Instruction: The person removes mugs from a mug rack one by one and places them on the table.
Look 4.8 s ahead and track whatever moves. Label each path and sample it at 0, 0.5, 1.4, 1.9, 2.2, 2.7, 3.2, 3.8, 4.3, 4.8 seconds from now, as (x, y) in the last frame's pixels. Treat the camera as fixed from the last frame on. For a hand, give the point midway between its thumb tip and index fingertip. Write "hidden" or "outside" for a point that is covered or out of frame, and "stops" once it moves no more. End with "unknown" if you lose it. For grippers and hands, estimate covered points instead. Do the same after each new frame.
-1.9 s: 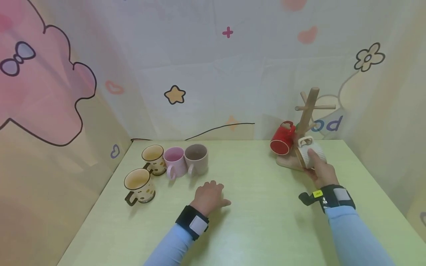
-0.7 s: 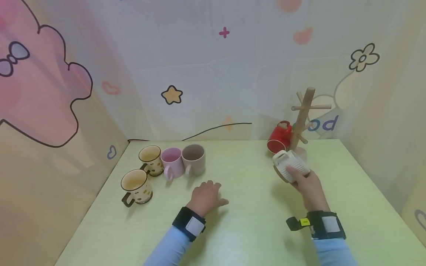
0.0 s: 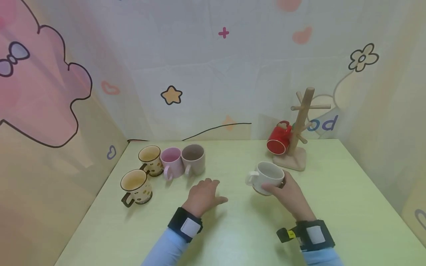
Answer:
white mug: (268, 178) (255, 184) (242, 187) (239, 188) (240, 188) (242, 190) (241, 189) (231, 183) (215, 179) (196, 181)
left hand: (225, 188) (228, 188) (231, 198) (232, 199) (232, 199) (233, 200) (232, 197) (224, 191) (211, 187) (193, 191)
right hand: (267, 173) (256, 180) (244, 185) (242, 187) (242, 187) (243, 188) (244, 186) (252, 184) (258, 191) (258, 192)

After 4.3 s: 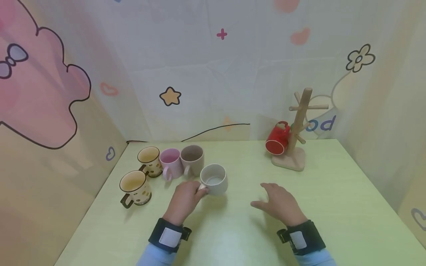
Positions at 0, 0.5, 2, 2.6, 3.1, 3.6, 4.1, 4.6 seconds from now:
white mug: (214, 180) (195, 181) (163, 191) stops
left hand: (210, 188) (192, 192) (166, 199) (165, 202) (163, 197) (178, 187) (200, 184) (211, 187)

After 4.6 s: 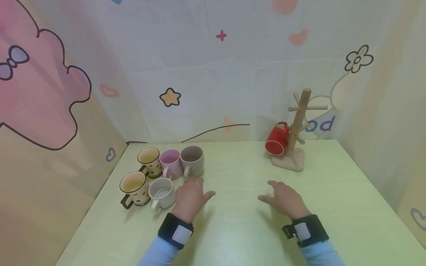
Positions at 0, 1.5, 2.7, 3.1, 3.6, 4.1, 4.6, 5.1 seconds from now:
red mug: (277, 140) (277, 140) (276, 146) (277, 148) (277, 147) (273, 147) stops
right hand: (263, 188) (293, 141) (299, 139) (301, 138) (305, 135) (280, 142) (279, 146) (280, 149)

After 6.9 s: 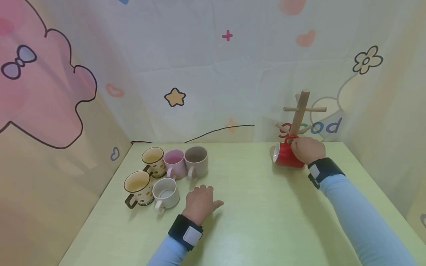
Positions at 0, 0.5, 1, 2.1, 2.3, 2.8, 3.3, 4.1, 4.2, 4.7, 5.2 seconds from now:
red mug: (287, 154) (290, 154) (290, 154) (290, 154) (290, 154) (289, 154) (289, 153) (290, 154) (290, 154) (288, 157) (279, 165)
right hand: (292, 146) (295, 146) (295, 145) (290, 163) (289, 161) (291, 158) (292, 157) (291, 158) (291, 159) (287, 161) (277, 167)

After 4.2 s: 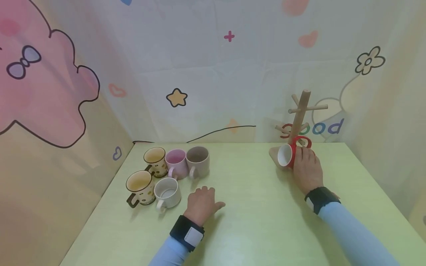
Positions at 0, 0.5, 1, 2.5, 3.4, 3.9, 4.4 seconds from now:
red mug: (292, 154) (289, 157) (280, 165) (246, 210) (246, 222) (247, 221) (246, 212)
left hand: (220, 197) (221, 197) (221, 197) (229, 195) (234, 211) stops
right hand: (293, 159) (289, 162) (279, 167) (248, 201) (248, 210) (249, 208) (252, 198)

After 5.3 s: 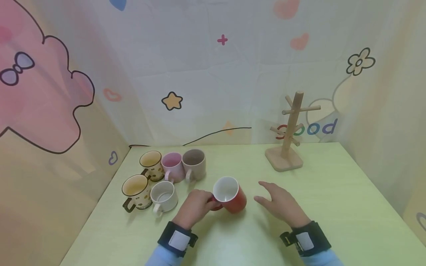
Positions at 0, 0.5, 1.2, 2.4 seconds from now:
red mug: (230, 194) (215, 189) (195, 190) (186, 194)
left hand: (222, 199) (211, 197) (195, 198) (187, 203)
right hand: (257, 186) (264, 188) stops

